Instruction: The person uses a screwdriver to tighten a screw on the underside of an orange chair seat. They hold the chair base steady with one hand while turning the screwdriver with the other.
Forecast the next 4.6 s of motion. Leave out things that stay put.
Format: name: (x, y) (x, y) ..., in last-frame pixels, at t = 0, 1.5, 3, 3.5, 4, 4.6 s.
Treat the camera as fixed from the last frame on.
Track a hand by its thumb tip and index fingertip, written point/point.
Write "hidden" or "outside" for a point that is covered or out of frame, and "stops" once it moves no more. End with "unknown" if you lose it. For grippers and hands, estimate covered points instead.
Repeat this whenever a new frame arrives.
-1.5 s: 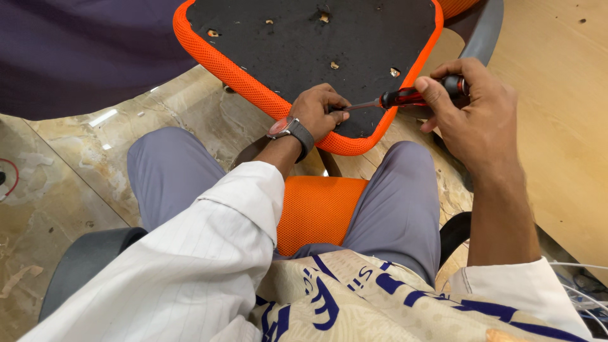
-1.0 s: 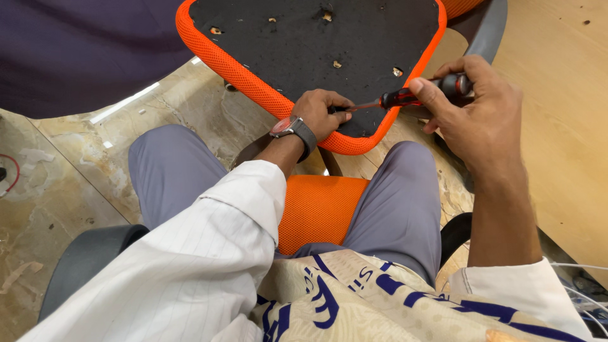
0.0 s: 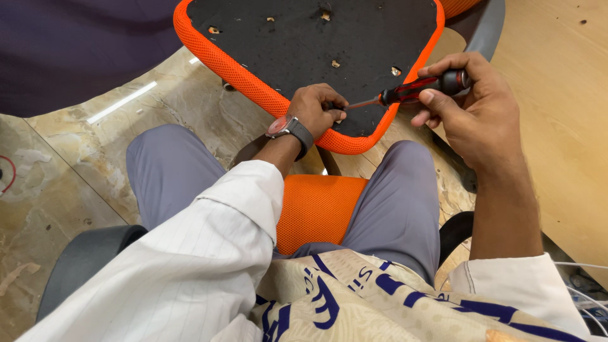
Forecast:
red and black screwdriver: (407, 92) (412, 98) (405, 102) (403, 95) (408, 108) (397, 98)
right hand: (421, 89)/(428, 70) (425, 102)/(434, 74) (421, 94)/(432, 84) (416, 79)/(434, 79) (424, 110)/(436, 101) (428, 98)/(429, 81)

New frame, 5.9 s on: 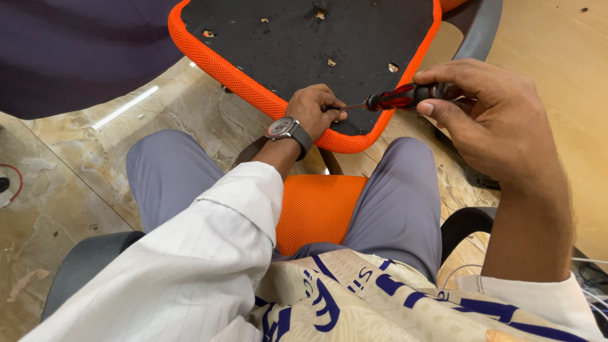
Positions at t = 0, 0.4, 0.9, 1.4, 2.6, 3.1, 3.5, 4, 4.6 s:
red and black screwdriver: (395, 98) (394, 85) (398, 95) (394, 93) (390, 97) (391, 92) (393, 99) (394, 105) (393, 95)
right hand: (420, 107)/(417, 79) (418, 69)/(427, 58) (411, 78)/(424, 82) (418, 88)/(427, 77) (420, 107)/(423, 71) (418, 106)/(419, 66) (410, 100)/(423, 80) (412, 109)/(421, 92) (418, 86)/(431, 67)

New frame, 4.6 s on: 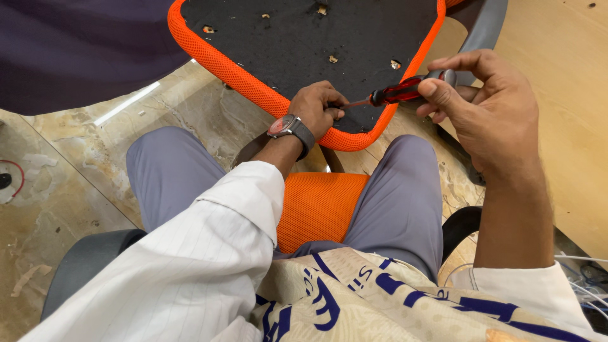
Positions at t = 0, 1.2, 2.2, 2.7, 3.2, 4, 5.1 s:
right hand: (423, 84)/(436, 64) (414, 82)/(423, 69) (427, 108)/(410, 78) (425, 86)/(429, 62) (428, 93)/(431, 62) (428, 94)/(428, 67) (436, 86)/(440, 61)

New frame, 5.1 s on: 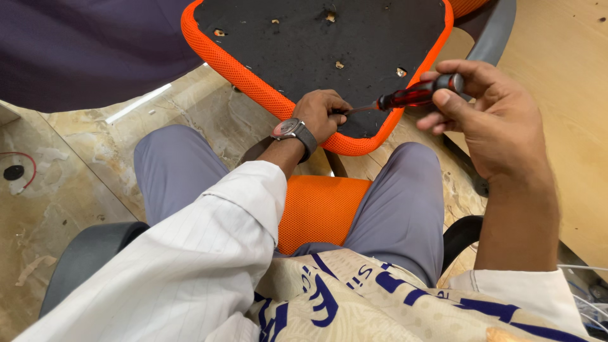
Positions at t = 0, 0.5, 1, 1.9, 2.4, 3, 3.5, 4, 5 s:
red and black screwdriver: (405, 98) (407, 97) (398, 94) (400, 101) (402, 98) (398, 95) (395, 91) (398, 93) (390, 79)
right hand: (437, 93)/(442, 70) (437, 102)/(441, 68) (430, 95)/(437, 67) (429, 88)/(443, 74) (429, 89)/(443, 68) (425, 97)/(434, 69) (424, 84)/(429, 61) (415, 78)/(432, 58) (401, 70)/(416, 44)

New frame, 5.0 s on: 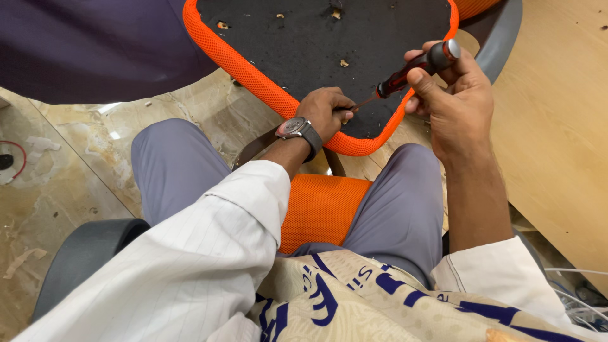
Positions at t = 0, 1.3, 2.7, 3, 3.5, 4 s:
red and black screwdriver: (399, 80) (387, 70) (392, 81) (385, 81) (390, 87) (387, 79)
right hand: (411, 72)/(427, 46) (391, 63)/(412, 37) (408, 74)/(423, 49) (395, 75)/(408, 43) (404, 78)/(416, 50) (394, 78)/(412, 33)

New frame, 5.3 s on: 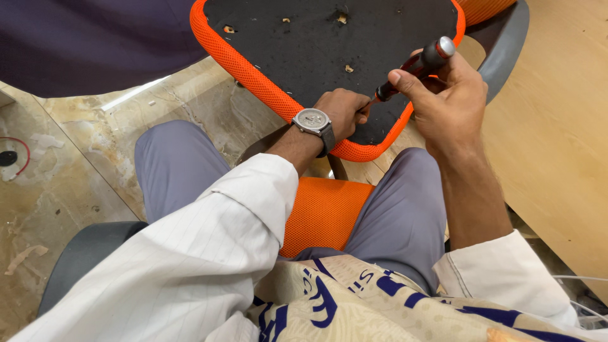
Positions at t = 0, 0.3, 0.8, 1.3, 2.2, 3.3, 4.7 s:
red and black screwdriver: (399, 80) (391, 79) (390, 80) (390, 74) (388, 70) (396, 85) (410, 98)
right hand: (393, 76)/(410, 65) (393, 84)/(398, 51) (394, 32)/(399, 57) (387, 25)/(398, 51) (379, 27)/(394, 27) (381, 73)/(401, 69) (435, 76)/(447, 58)

